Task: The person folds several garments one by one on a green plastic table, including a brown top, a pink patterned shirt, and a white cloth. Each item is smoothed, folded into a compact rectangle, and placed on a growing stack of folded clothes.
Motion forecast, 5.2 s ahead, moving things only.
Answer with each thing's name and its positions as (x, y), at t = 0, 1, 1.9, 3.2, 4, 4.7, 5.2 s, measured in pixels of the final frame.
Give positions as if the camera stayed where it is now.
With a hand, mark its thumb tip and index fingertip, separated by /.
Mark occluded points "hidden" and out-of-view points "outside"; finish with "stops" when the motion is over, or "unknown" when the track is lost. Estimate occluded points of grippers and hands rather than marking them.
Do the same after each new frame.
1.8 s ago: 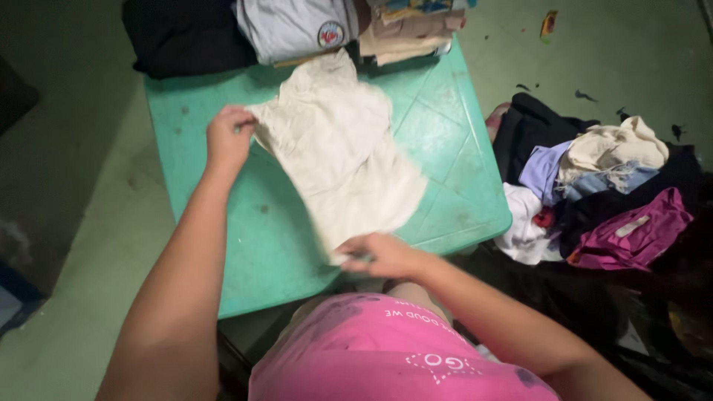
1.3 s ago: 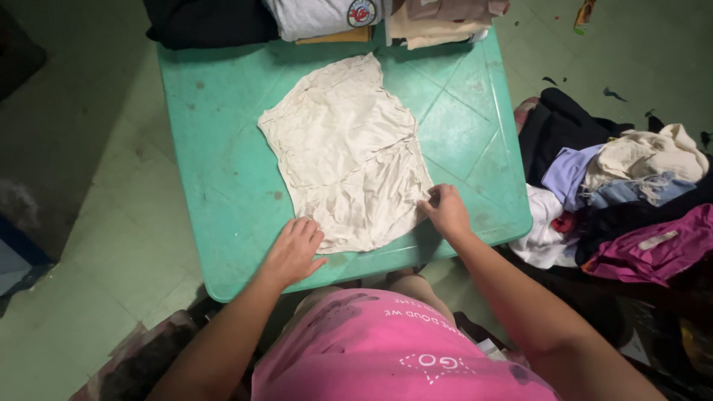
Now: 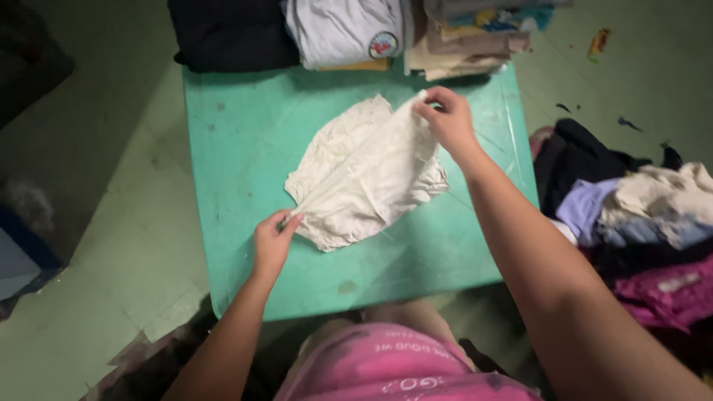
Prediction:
cream white shorts: (365, 176) (395, 98) (402, 186) (388, 194) (386, 200) (400, 222) (391, 220)
left hand: (300, 218)/(295, 218) (298, 149)/(290, 138) (378, 223)/(374, 188) (370, 220)/(362, 182) (436, 222)/(438, 192) (378, 201)/(386, 191) (422, 242)/(415, 206)
right hand: (419, 109)/(423, 106) (495, 73)/(492, 60) (358, 191)/(359, 168) (443, 208)/(462, 184) (434, 142)/(431, 134) (441, 226)/(435, 211) (413, 214)/(420, 181)

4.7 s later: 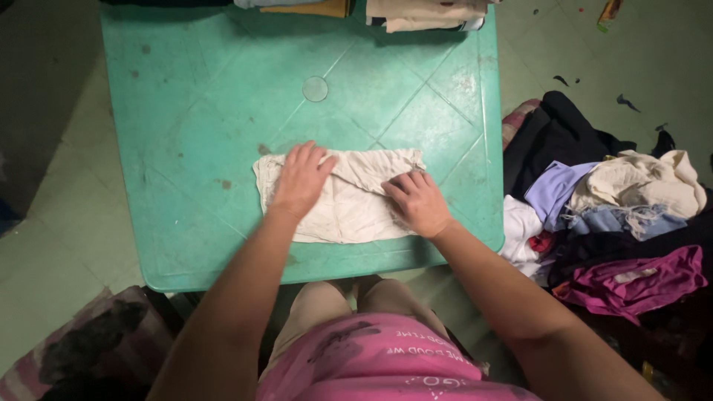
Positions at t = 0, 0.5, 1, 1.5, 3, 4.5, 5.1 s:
cream white shorts: (345, 197) (338, 194) (333, 192) (321, 197) (313, 195) outside outside
left hand: (322, 171)/(331, 160) (372, 219)/(367, 179) (381, 212)/(370, 178) (328, 162)/(353, 173) (285, 187)/(320, 175) outside outside
right hand: (391, 203)/(384, 186) (364, 188)/(372, 150) (404, 176)/(432, 179) (338, 197)/(359, 172) (334, 261)/(341, 230) outside outside

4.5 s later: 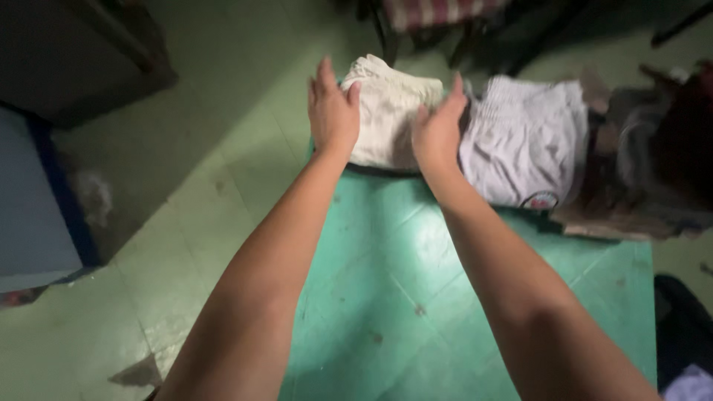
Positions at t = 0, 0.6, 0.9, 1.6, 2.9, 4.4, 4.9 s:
cream white shorts: (388, 117) (390, 109) (383, 133) stops
pink shirt with sunglasses print: outside outside outside outside outside (418, 317) (405, 314)
left hand: (356, 85)/(327, 61) (381, 99)/(375, 68) (425, 219)/(418, 181) outside outside (327, 300)/(324, 286) (384, 259)/(362, 236)
right hand: (421, 108)/(457, 76) (384, 111)/(412, 79) (424, 226)/(444, 195) outside outside (509, 391)/(512, 382) (506, 361)/(523, 333)

